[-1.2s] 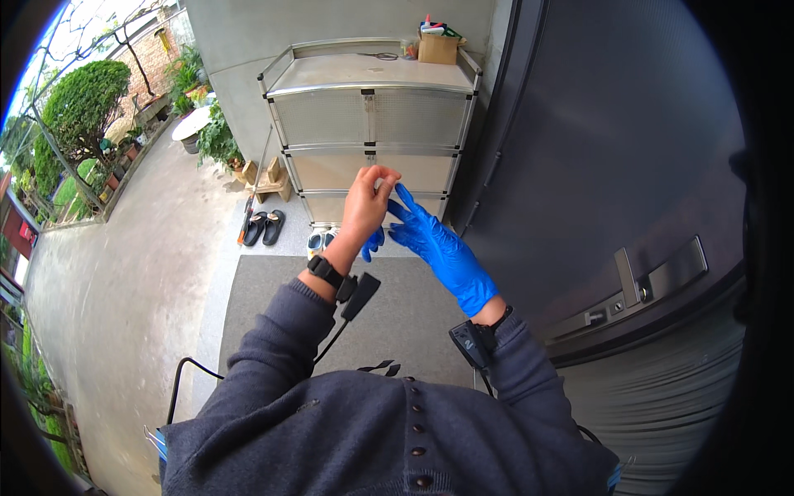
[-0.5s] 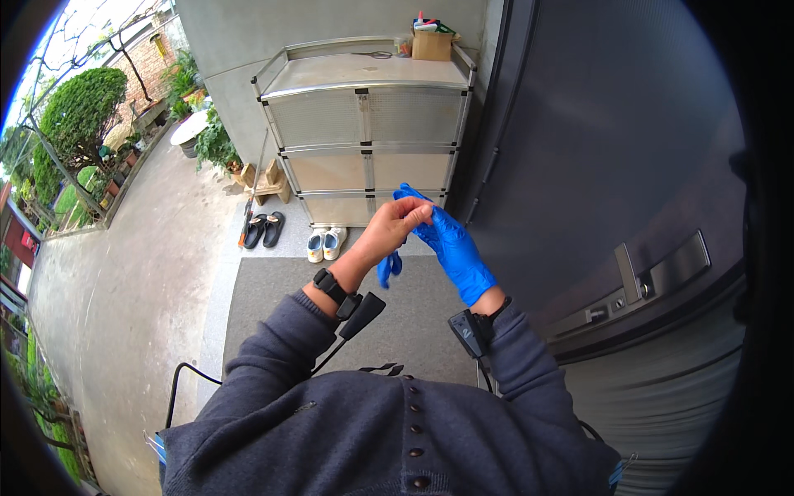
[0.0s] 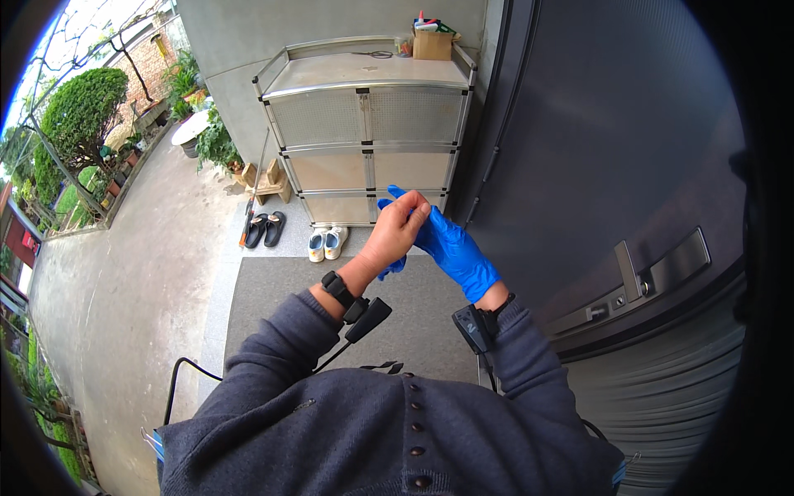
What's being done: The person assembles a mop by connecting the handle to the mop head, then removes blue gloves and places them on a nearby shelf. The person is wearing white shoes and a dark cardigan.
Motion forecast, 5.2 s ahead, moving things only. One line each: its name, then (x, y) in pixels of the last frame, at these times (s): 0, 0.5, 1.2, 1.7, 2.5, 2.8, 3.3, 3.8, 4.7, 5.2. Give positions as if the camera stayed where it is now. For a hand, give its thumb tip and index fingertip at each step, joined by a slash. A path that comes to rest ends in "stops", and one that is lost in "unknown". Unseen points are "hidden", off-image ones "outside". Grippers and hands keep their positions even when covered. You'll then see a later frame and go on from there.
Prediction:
blue rubber glove: (395, 267) (367, 262) (374, 229) (418, 255) (432, 276) (434, 253) (394, 244) (381, 250) (395, 239) (383, 222)
blue rubber glove: (449, 246) (449, 234) (431, 227) (481, 214) (487, 197) (480, 196) (452, 201) (439, 201) (444, 195) (375, 174)
left hand: (428, 208)/(424, 214) (375, 180)/(378, 171) (385, 143)/(382, 164) (419, 165)/(432, 184) (497, 238)/(475, 222) (473, 220)/(469, 212) (430, 198)/(426, 190) (417, 204)/(415, 192) (410, 160)/(405, 163) (354, 134)/(358, 135)
right hand: (434, 207)/(407, 198) (453, 189)/(412, 175) (418, 204)/(395, 184) (459, 184)/(451, 151) (467, 173)/(457, 164) (454, 177)/(443, 174) (433, 203)/(425, 195) (431, 212)/(419, 188) (456, 191)/(434, 173) (461, 243)/(442, 226)

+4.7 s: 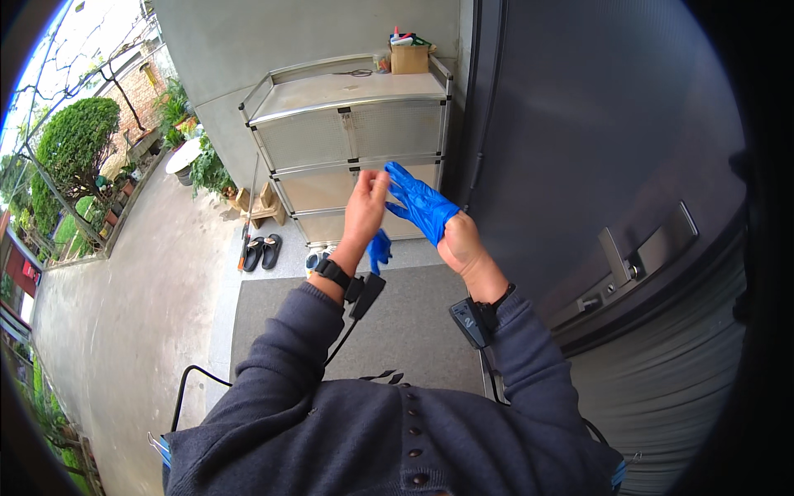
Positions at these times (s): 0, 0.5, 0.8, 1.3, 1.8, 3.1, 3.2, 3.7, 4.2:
blue rubber glove: (378, 249) (368, 235) (363, 229) (356, 219) (396, 193) (335, 147) (343, 139) (370, 119) (360, 115)
blue rubber glove: (421, 203) (359, 190) (301, 212) (366, 213) (433, 168) (371, 134) (364, 127) (388, 104) (379, 89)
white string door curtain: (655, 391) (655, 391) (655, 391) hidden hidden (542, 217) (542, 217) hidden hidden
left hand: (386, 173)/(383, 176) (336, 153)/(341, 154) (319, 178)/(312, 185) (373, 167)/(369, 174) (433, 166)/(432, 168) (375, 109)/(372, 112) (361, 98)/(358, 101) (393, 108)/(390, 106) (368, 100)/(368, 85)
right hand: (430, 198)/(409, 183) (439, 247)/(419, 233) (638, 345)/(636, 330) unknown

